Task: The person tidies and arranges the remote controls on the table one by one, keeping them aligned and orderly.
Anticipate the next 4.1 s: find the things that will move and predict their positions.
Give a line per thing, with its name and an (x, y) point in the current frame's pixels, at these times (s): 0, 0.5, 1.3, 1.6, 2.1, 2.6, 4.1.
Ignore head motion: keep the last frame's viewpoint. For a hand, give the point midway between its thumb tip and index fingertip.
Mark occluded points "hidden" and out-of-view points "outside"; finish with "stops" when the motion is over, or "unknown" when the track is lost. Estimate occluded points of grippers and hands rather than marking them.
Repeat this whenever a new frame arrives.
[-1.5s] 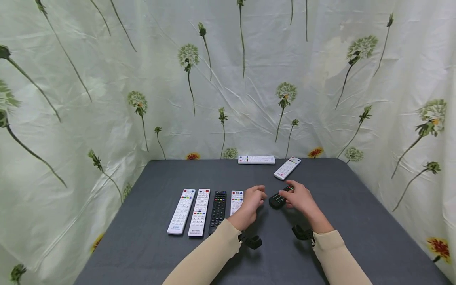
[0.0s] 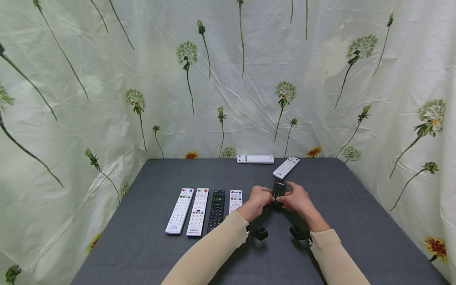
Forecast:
small black remote control: (279, 193) (276, 188) (262, 193) (256, 198) (252, 207) (252, 211) (252, 207)
left hand: (273, 197) (270, 194) (257, 200) (253, 206) (251, 211) (251, 213) (255, 189)
right hand: (282, 191) (279, 188) (265, 194) (260, 200) (257, 209) (255, 212) (266, 197)

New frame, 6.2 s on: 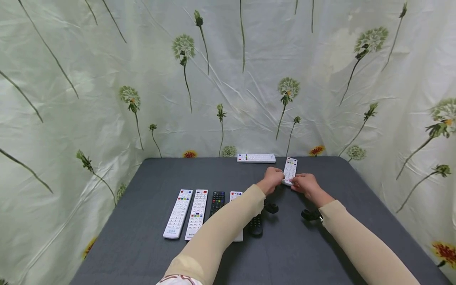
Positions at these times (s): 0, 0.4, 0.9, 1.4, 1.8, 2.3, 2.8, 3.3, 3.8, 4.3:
white remote with red logo: (289, 171) (287, 173) (287, 173) (286, 185) (284, 189) (279, 201) (276, 210) (276, 214) stops
left hand: (281, 175) (281, 180) (279, 180) (279, 193) (278, 200) (278, 213) (277, 223) (276, 227) (279, 228) (270, 210)
right hand: (292, 178) (290, 180) (290, 181) (289, 193) (288, 200) (283, 211) (281, 219) (280, 224) (279, 226) (284, 207)

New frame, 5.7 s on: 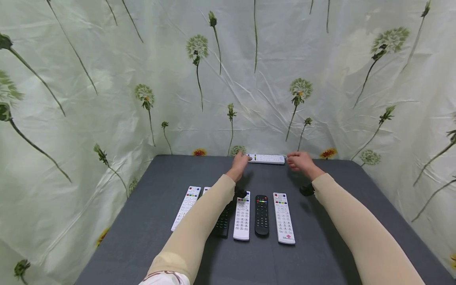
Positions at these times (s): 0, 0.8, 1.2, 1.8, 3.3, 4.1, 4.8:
long white remote control: (266, 159) (265, 158) (265, 161) (267, 163) (284, 175) (297, 195) (304, 210)
left hand: (244, 154) (249, 156) (246, 158) (245, 161) (266, 162) (281, 176) (290, 186)
right hand: (287, 158) (281, 159) (281, 160) (284, 163) (294, 184) (304, 202) (309, 220)

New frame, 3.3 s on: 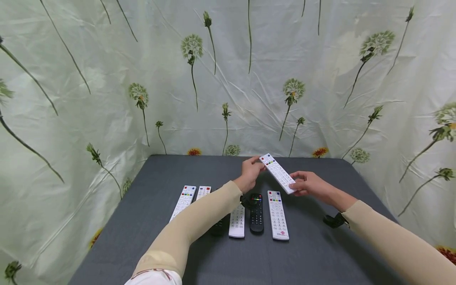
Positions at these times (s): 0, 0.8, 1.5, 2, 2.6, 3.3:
long white remote control: (278, 173) (291, 192) (297, 207) (297, 210) stops
left hand: (260, 161) (275, 174) (284, 184) (284, 184) (291, 188) (293, 184)
right hand: (288, 182) (297, 199) (303, 216) (302, 221) (301, 222) (308, 212)

